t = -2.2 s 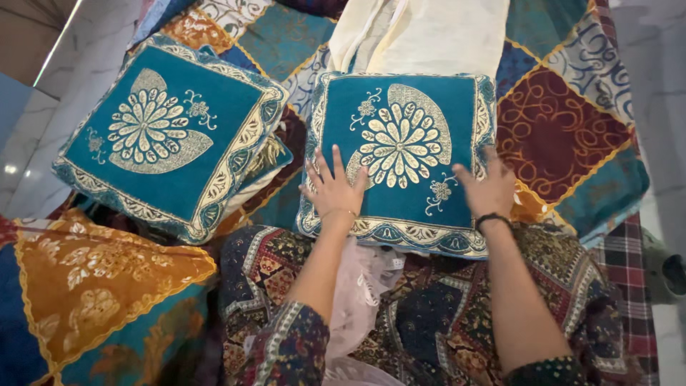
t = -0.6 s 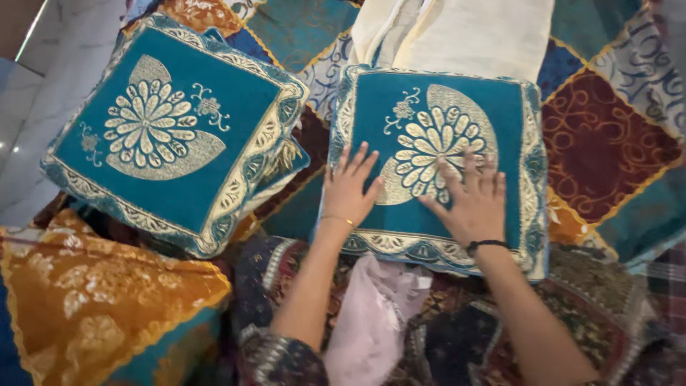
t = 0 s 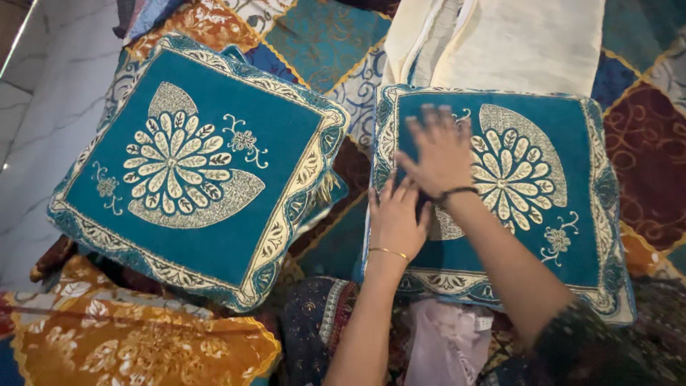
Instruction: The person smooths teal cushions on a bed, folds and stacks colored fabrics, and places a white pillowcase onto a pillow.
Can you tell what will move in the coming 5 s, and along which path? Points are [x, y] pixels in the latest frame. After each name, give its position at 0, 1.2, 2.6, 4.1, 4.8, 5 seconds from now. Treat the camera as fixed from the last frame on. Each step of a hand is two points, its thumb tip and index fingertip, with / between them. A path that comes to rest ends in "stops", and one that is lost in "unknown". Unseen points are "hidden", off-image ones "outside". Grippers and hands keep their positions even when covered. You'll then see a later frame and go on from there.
left hand: [428, 206]/[416, 179] [441, 201]/[421, 167] [467, 154]/[455, 125] [534, 210]/[517, 170] [522, 171]/[479, 133] [523, 171]/[488, 132]
right hand: [396, 154]/[413, 117] [505, 220]/[532, 179] [490, 238]/[549, 174] [573, 207]/[557, 194] [551, 215]/[552, 195] [553, 213]/[555, 194]

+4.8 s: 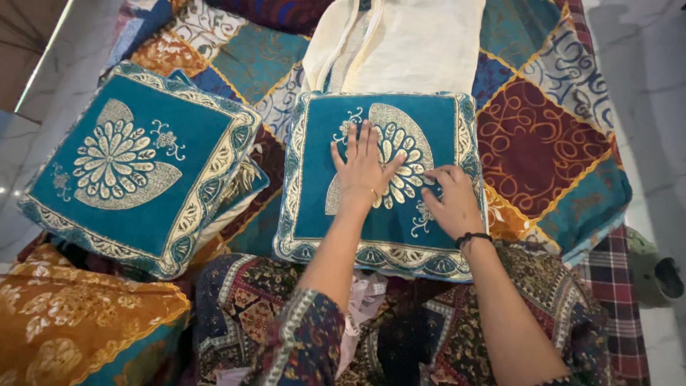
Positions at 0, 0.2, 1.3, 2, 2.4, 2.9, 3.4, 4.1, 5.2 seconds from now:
left hand: [404, 156]/[372, 126] [405, 156]/[381, 125] [417, 188]/[416, 159] [340, 202]/[318, 169] [342, 203]/[320, 171] [342, 200]/[320, 170] [340, 199]/[319, 170] [341, 199]/[322, 170] [451, 241]/[462, 211]
right hand: [425, 191]/[426, 175] [426, 189]/[427, 174] [428, 184]/[430, 157] [368, 204]/[371, 169] [345, 181]/[347, 156] [355, 199]/[349, 171] [360, 203]/[352, 184] [373, 217]/[386, 171] [454, 178]/[464, 165]

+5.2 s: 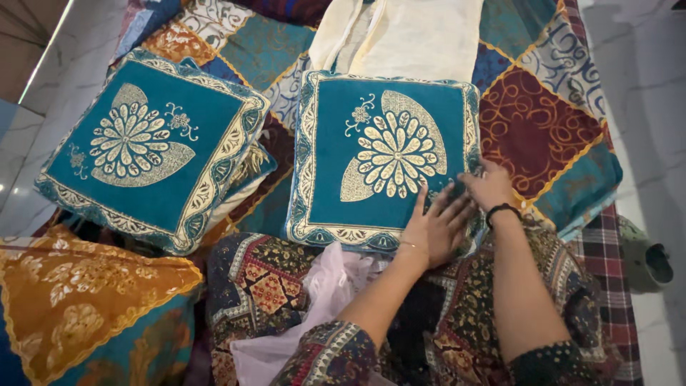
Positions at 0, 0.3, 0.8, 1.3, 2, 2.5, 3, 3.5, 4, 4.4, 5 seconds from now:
teal embroidered cushion: [386, 159] [386, 159] [386, 159] [386, 159] [384, 159] [305, 149] [146, 145] [133, 131] [150, 120] [151, 127] [151, 127]
maroon wavy-patterned pillow: [287, 10] [287, 10] [287, 10] [287, 10] [287, 10] [287, 10] [287, 10] [287, 10] [287, 10] [287, 10] outside
left hand: [462, 233]/[472, 204] [436, 239]/[448, 211] [362, 122]/[345, 102] [438, 150]/[444, 113] [333, 179]/[302, 158] [236, 165]/[210, 169] [97, 204]/[58, 228] [218, 143]/[181, 115] [272, 110]/[246, 77] [290, 66]/[275, 58] [322, 0]/outside
right hand: [464, 173]/[474, 161] [438, 173]/[467, 151] [394, 179]/[421, 145] [440, 152]/[455, 136] [437, 170]/[456, 183] [390, 150]/[401, 137] [235, 182]/[230, 117] [361, 163]/[361, 132] [367, 164]/[375, 128] [370, 130]/[396, 98] [364, 120]/[371, 74]

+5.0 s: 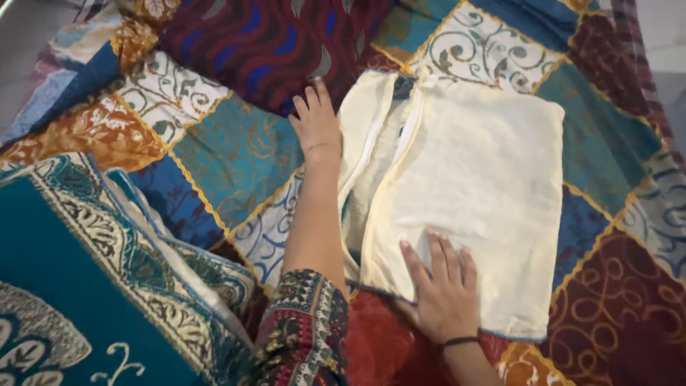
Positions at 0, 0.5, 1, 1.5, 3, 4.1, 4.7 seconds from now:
maroon wavy-patterned pillow: [273, 41] [301, 84] [387, 244] [447, 370] outside outside outside
left hand: [329, 106]/[316, 75] [339, 168]/[338, 167] [403, 335]/[398, 327] outside outside [413, 304]/[394, 260] [396, 281]/[372, 253]
right hand: [392, 297]/[406, 240] [418, 303]/[409, 249] [424, 324]/[416, 301] outside/[500, 353] [407, 381]/[473, 329] [419, 323]/[449, 262] [434, 329]/[469, 319]

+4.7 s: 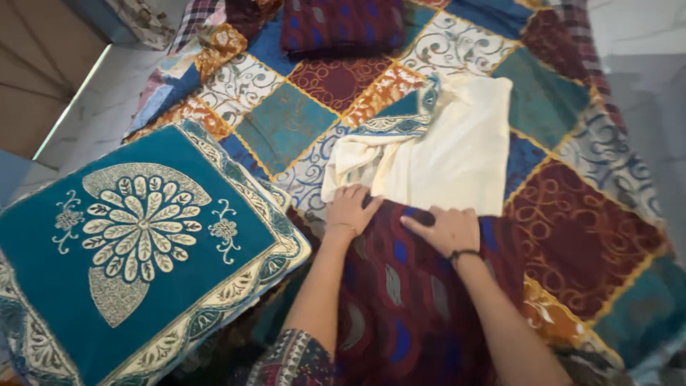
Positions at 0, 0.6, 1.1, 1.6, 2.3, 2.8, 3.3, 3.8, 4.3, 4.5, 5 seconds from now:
maroon wavy-patterned pillow: [427, 292] [434, 332] [449, 312] [436, 310] [488, 319] [464, 282] [448, 283] [448, 283] [445, 306] [451, 319] [450, 314]
cream-backed cushion cover: [429, 150] [429, 150] [444, 171] [420, 159] [407, 150] [413, 145] [423, 144] [456, 137] [452, 149] [459, 150] [444, 160]
left hand: [381, 200]/[366, 188] [392, 215]/[371, 203] [385, 179]/[380, 169] [343, 189]/[330, 184] [356, 195]/[366, 184] [373, 206]/[379, 203] [330, 179]/[319, 168] [355, 213]/[340, 207] [350, 202]/[341, 195] [352, 215]/[349, 210] [345, 189]/[338, 179]
right hand: [404, 224]/[434, 224] [426, 268]/[455, 257] [427, 259]/[457, 260] [425, 247]/[456, 243] [554, 240]/[556, 236] [535, 224]/[521, 235] [509, 224]/[515, 223] [545, 110]/[595, 81] [442, 229]/[460, 214] [431, 233]/[440, 225] [431, 232]/[447, 228]

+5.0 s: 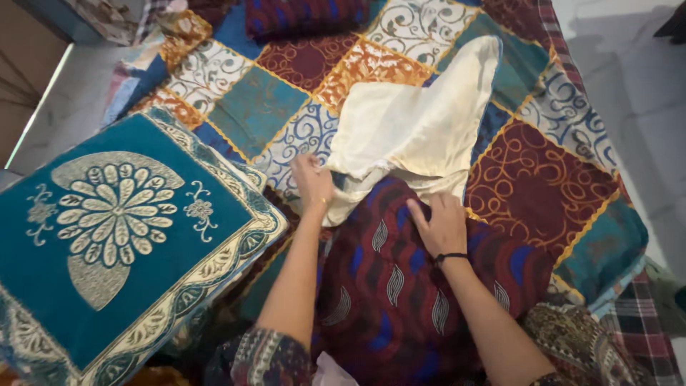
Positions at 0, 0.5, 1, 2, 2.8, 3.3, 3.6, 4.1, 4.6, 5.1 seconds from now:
maroon wavy-patterned pillow: [429, 284] [435, 285] [435, 285] [423, 278] [416, 289] [443, 266] [443, 261] [445, 255] [463, 253] [448, 251]
cream-backed cushion cover: [413, 134] [415, 131] [386, 130] [369, 154] [374, 151] [376, 147] [364, 142] [361, 144] [368, 153] [372, 153]
left hand: [323, 172]/[316, 163] [337, 131]/[329, 130] [352, 185]/[327, 154] [351, 232]/[350, 228] [345, 173]/[343, 166] [350, 197]/[352, 190] [334, 191]/[327, 186] [317, 195]/[320, 191] [344, 213]/[344, 208] [337, 229]/[324, 213]
right hand: [407, 208]/[424, 203] [454, 190]/[482, 171] [429, 200]/[444, 195] [455, 225]/[469, 206] [387, 233]/[412, 210] [474, 177]/[492, 169] [384, 211]/[407, 188] [359, 259]/[355, 217] [379, 238]/[376, 207] [358, 303]/[353, 229]

